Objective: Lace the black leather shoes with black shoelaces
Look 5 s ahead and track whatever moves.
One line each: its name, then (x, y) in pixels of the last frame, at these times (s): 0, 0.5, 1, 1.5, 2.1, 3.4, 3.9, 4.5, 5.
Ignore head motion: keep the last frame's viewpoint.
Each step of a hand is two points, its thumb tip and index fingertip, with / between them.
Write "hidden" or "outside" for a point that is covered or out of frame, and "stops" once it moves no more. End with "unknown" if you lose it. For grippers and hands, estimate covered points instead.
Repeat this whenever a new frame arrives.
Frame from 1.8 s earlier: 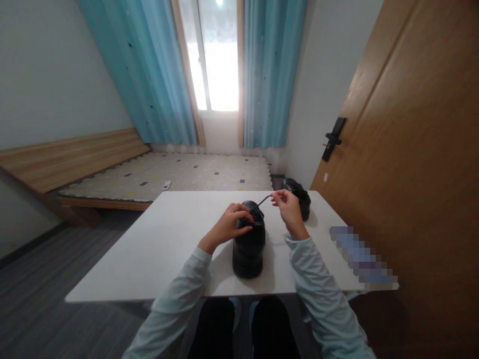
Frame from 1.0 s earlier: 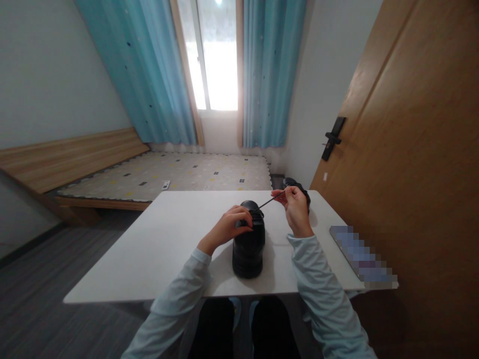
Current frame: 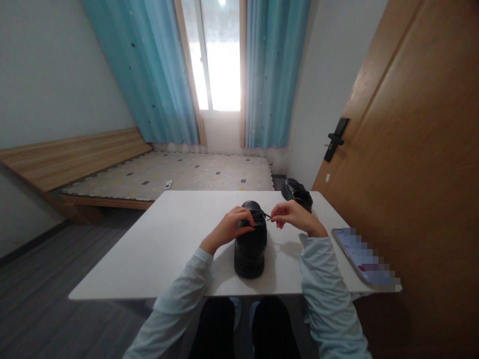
black shoelace: (261, 213) (261, 213) (259, 215) (256, 217) (253, 216) (256, 219) (255, 222) (252, 217) (251, 219)
left hand: (254, 229)/(253, 227) (254, 230)/(253, 227) (254, 229)/(253, 227) (254, 229)/(253, 226) (254, 225)/(251, 223) (259, 235)/(260, 233) (254, 244)/(256, 239) (249, 209)/(246, 211) (246, 209)/(244, 213)
right hand: (271, 221)/(271, 220) (268, 220)/(269, 219) (264, 220)/(262, 215) (261, 223)/(259, 222) (253, 225)/(255, 226) (258, 229)/(258, 212) (258, 236)/(261, 213) (258, 206)/(259, 208) (251, 212)/(254, 213)

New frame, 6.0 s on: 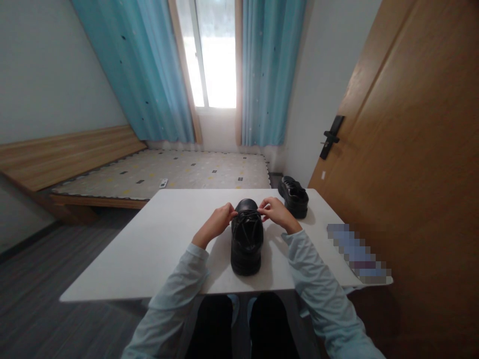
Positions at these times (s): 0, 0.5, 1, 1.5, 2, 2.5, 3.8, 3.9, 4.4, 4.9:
left hand: (236, 212)/(233, 217) (238, 211)/(241, 212) (241, 212)/(241, 213) (237, 215)/(235, 216) (234, 216)/(233, 218) (239, 213)/(241, 215) (237, 212)/(233, 217) (237, 212)/(232, 217) (236, 215)/(232, 220) (237, 214)/(245, 215)
right hand: (256, 211)/(259, 212) (259, 210)/(256, 210) (254, 210)/(255, 213) (259, 213)/(260, 215) (265, 218)/(267, 219) (260, 217)/(258, 215) (261, 216)/(263, 217) (262, 217)/(263, 218) (263, 219)/(265, 220) (256, 212)/(255, 214)

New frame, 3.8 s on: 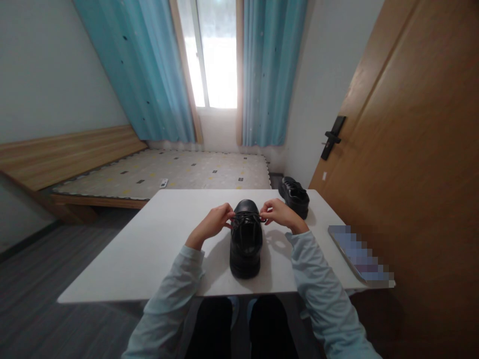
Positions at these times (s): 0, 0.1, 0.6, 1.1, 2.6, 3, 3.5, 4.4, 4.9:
left hand: (236, 212)/(233, 217) (236, 213)/(232, 218) (236, 215)/(232, 221) (237, 215)/(244, 216) (234, 222)/(230, 228) (235, 213)/(235, 216) (248, 217)/(245, 218) (238, 215)/(234, 220) (240, 216)/(237, 217)
right hand: (260, 217)/(263, 218) (261, 218)/(263, 219) (263, 219)/(265, 221) (256, 213)/(255, 214) (264, 223)/(267, 223) (262, 223)/(264, 220) (246, 213)/(251, 215) (257, 216)/(263, 217) (256, 217)/(263, 217)

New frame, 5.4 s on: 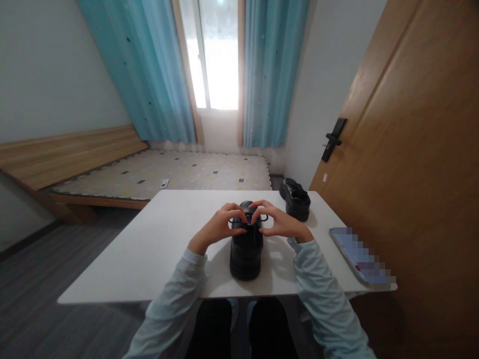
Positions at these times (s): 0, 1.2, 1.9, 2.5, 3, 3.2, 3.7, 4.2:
black shoelace: (249, 218) (249, 219) (253, 220) (254, 230) (255, 218) (256, 214) (248, 207) (246, 211)
left hand: (244, 231)/(246, 224) (248, 218)/(249, 217) (257, 227)/(262, 231) (257, 257)/(265, 260) (257, 226)/(263, 230) (256, 204)/(258, 206) (247, 189)/(244, 190) unknown
right hand: (261, 231)/(253, 225) (244, 229)/(243, 220) (241, 228)/(242, 223) (243, 227)/(239, 226) (241, 230)/(240, 223) (245, 231)/(243, 219) (249, 216)/(249, 215) (248, 210)/(243, 209)

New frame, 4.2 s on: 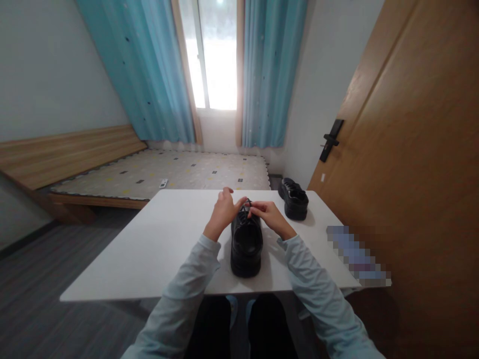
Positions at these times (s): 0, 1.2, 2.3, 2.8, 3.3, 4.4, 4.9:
black shoelace: (246, 209) (246, 209) (249, 211) (249, 210) (250, 213) (248, 217) (252, 219)
right hand: (249, 208)/(243, 207) (245, 213)/(245, 212) (251, 207)/(249, 208) (255, 208)/(254, 210) (261, 204)/(261, 207) (259, 209)/(263, 214) (257, 205)/(262, 200)

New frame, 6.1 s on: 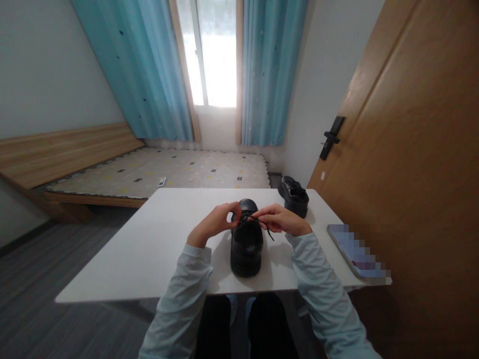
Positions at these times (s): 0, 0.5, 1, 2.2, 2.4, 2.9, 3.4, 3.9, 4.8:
right hand: (258, 220)/(249, 220) (258, 217)/(248, 214) (253, 219)/(246, 214) (250, 220)/(246, 217) (250, 221)/(246, 218) (250, 219)/(250, 218) (253, 220)/(255, 220) (259, 220)/(258, 220) (258, 221)/(260, 222)

